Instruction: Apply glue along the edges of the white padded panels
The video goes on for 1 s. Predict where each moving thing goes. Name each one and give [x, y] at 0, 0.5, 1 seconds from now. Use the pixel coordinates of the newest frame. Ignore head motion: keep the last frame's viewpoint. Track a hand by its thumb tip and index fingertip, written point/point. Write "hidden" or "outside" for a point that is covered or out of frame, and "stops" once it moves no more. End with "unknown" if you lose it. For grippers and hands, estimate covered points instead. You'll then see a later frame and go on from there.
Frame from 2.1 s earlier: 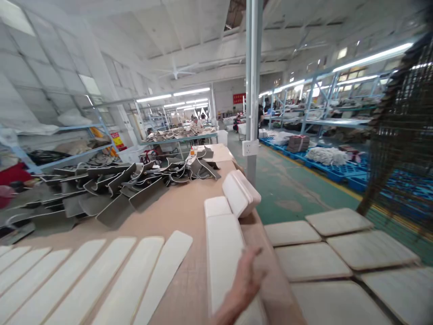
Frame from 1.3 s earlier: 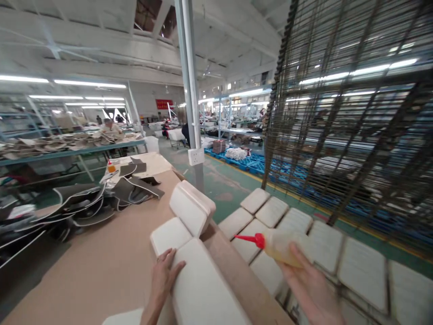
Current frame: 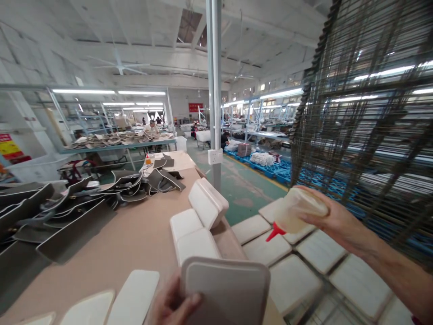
white padded panel: [227, 293] [254, 323] outside
glue bottle with red nozzle: [296, 212] [304, 240] [320, 242]
right hand: [299, 213]/[295, 190] [306, 242]/[294, 208] [330, 237]/[312, 208]

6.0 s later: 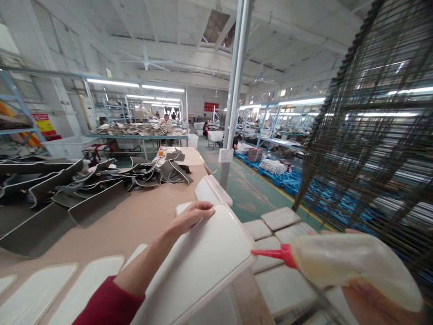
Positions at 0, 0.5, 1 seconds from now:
white padded panel: [200, 269] [203, 264] [208, 262]
glue bottle with red nozzle: hidden [327, 237] [313, 225]
left hand: [217, 213]/[218, 215] [213, 208]/[209, 208] [211, 206]/[207, 209]

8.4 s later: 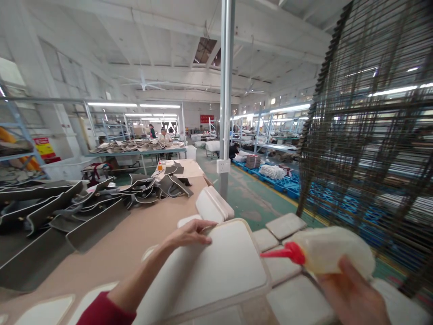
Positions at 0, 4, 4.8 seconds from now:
white padded panel: [210, 269] [183, 269] [194, 275]
glue bottle with red nozzle: [327, 252] hidden [311, 257]
left hand: [214, 243]/[221, 228] [190, 237]/[200, 223] [194, 240]/[199, 223]

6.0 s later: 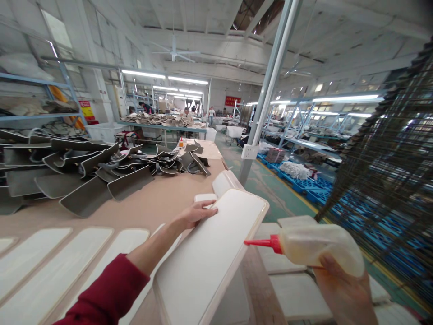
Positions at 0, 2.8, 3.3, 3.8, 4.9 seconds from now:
white padded panel: [211, 250] [222, 235] [222, 232] stops
glue bottle with red nozzle: [315, 246] [316, 234] [325, 248] hidden [308, 225]
left hand: [219, 210]/[218, 202] [225, 195]/[219, 188] [226, 193]/[219, 186] [224, 192]/[215, 186] [228, 200]/[221, 194]
right hand: [318, 248]/[327, 236] [318, 237]/[332, 219] [324, 253]/[335, 236] unknown

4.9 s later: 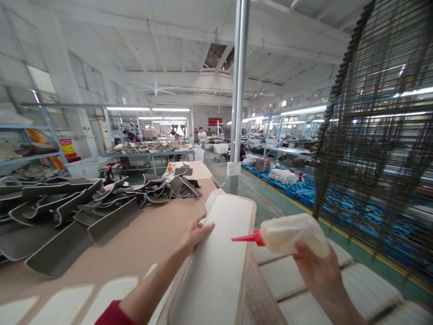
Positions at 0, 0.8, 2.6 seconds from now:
white padded panel: [218, 260] [223, 253] [219, 246]
glue bottle with red nozzle: [290, 236] [269, 288] [268, 231]
left hand: [217, 224]/[211, 217] [214, 230]/[218, 220] [215, 222]/[222, 213]
right hand: [295, 241]/[298, 222] [273, 283]/[277, 253] [266, 238]/[280, 227]

